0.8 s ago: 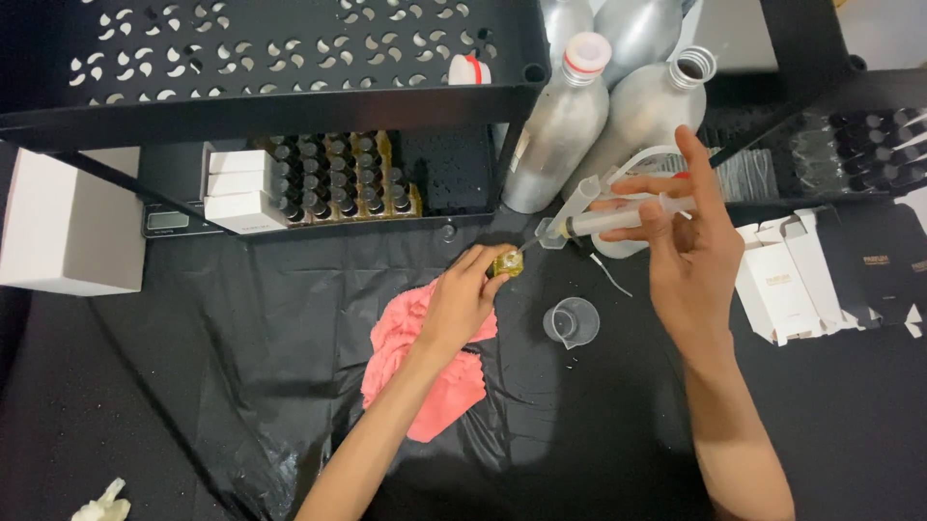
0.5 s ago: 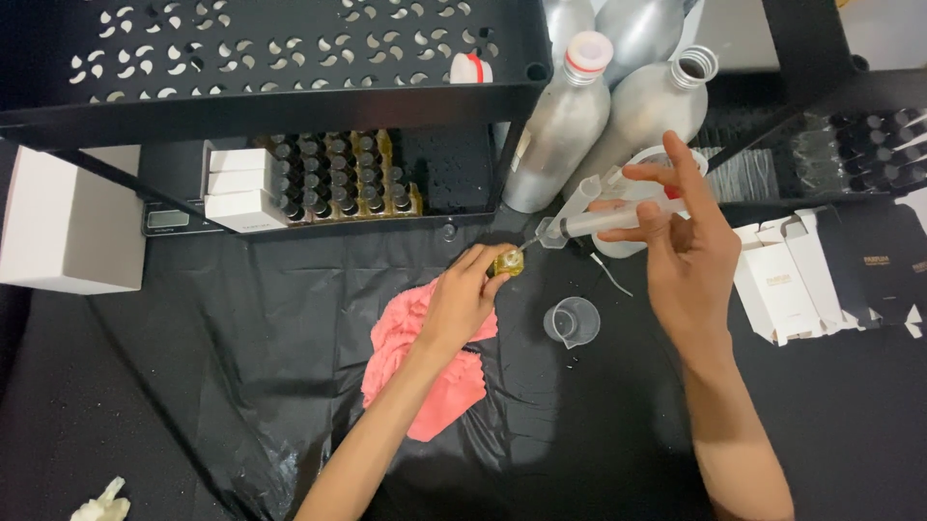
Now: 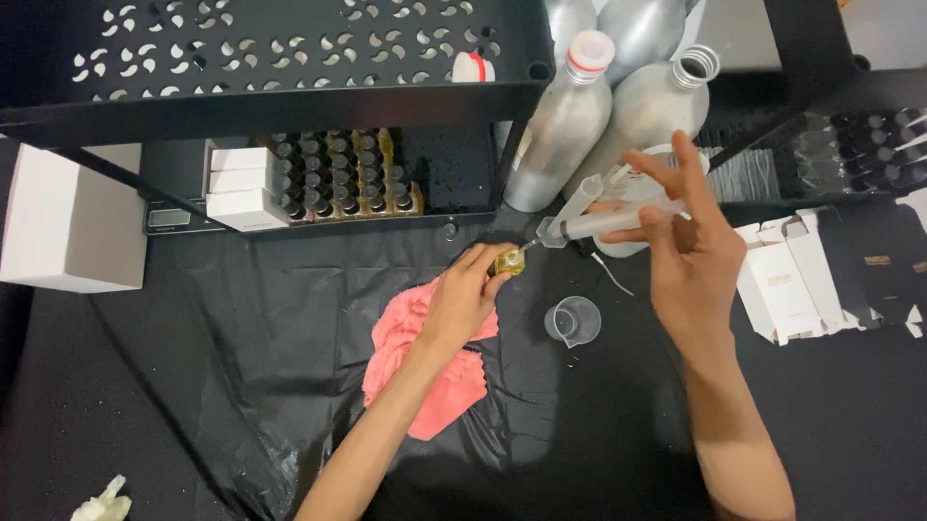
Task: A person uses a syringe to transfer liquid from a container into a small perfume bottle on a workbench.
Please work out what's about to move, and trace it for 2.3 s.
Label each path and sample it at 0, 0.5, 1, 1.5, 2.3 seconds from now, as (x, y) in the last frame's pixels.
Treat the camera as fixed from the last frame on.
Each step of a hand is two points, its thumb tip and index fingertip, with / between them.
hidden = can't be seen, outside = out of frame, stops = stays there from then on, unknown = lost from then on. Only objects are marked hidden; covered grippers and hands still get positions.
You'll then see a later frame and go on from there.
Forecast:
clear plastic syringe with tube: (605, 221) (660, 301) (636, 322) (634, 347) (634, 347)
black spray pump with dip tube: (587, 249) (587, 249) (587, 249) (587, 249) (555, 274)
right hand: (652, 205)/(683, 137) (635, 273)/(612, 239) (608, 290)/(607, 274) (609, 269)/(618, 281) (569, 277)/(556, 261)

